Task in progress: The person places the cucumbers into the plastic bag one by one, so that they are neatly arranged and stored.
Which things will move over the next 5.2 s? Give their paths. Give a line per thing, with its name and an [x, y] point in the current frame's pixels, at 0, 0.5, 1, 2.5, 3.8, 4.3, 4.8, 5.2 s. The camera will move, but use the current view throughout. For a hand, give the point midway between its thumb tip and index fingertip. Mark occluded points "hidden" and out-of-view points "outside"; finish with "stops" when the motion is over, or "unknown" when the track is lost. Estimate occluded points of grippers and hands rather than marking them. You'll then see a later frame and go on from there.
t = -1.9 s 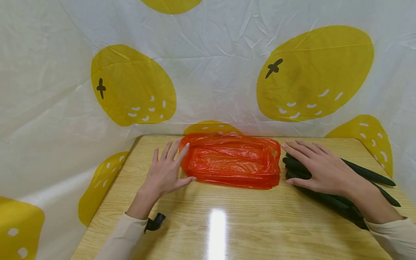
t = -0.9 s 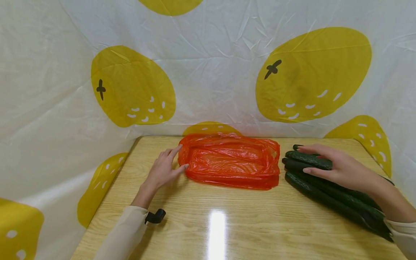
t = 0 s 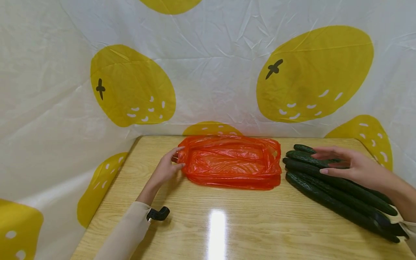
slender dark green cucumber: [334, 181] [334, 181] [334, 181] [333, 181] [333, 181] [331, 177] [321, 166] [310, 160]
right hand: [322, 161] [328, 172] [330, 177] [329, 178] [330, 180] [327, 173] [317, 163] [308, 159]

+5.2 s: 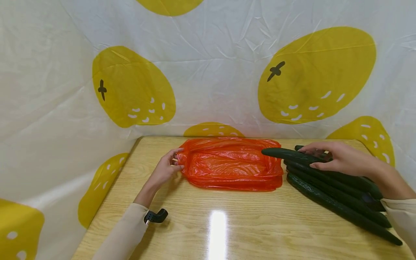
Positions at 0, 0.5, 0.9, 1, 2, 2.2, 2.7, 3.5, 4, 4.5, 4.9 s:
slender dark green cucumber: [313, 161] [300, 156] [289, 153] [287, 153] [262, 149] [257, 148] [244, 150] [234, 154] [232, 161] [229, 166] [228, 169]
right hand: [311, 160] [298, 156] [284, 152] [283, 151] [259, 148] [254, 148] [242, 148] [232, 154] [230, 161] [227, 166] [226, 169]

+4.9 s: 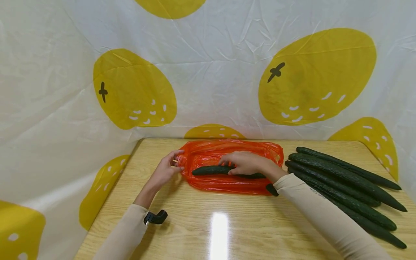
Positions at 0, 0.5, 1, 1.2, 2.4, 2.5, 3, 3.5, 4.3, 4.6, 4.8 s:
slender dark green cucumber: [229, 170] [228, 171] [228, 174] [228, 176] [228, 180] stops
right hand: [227, 171] [225, 171] [226, 175] [227, 177] [231, 180] [234, 178] [250, 174] [266, 170] [292, 165] [300, 162] [306, 161]

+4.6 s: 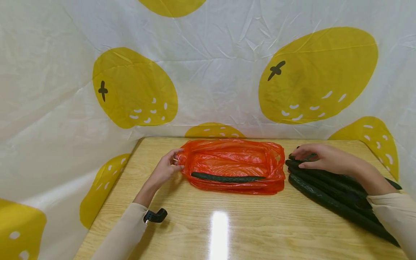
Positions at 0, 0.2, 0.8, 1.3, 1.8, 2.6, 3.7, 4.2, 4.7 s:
right hand: [300, 162] [306, 161] [319, 160] [325, 164] [328, 166] [330, 166] [336, 170] stops

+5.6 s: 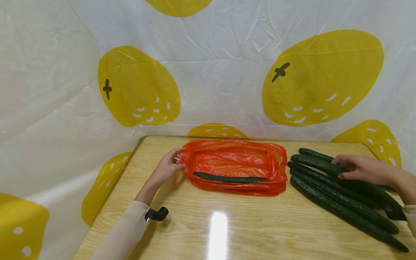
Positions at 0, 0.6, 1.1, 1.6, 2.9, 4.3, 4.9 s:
thick dark green cucumber: [344, 173] [344, 168] [335, 163] [324, 160] [297, 153] [265, 149] [253, 148]
right hand: [339, 171] [336, 163] [328, 158] [317, 156] [286, 149] [254, 147] [243, 147]

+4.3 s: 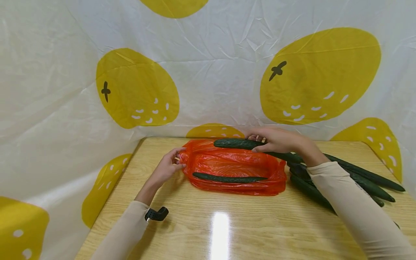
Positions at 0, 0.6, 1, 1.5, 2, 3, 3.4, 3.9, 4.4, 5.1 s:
thick dark green cucumber: [263, 147] [251, 147] [243, 148] [236, 151] [236, 156] [234, 162] [234, 162] [233, 165] [234, 169] [233, 171]
right hand: [252, 146] [241, 146] [235, 148] [229, 150] [229, 156] [228, 163] [227, 164] [227, 166] [231, 169] [231, 171]

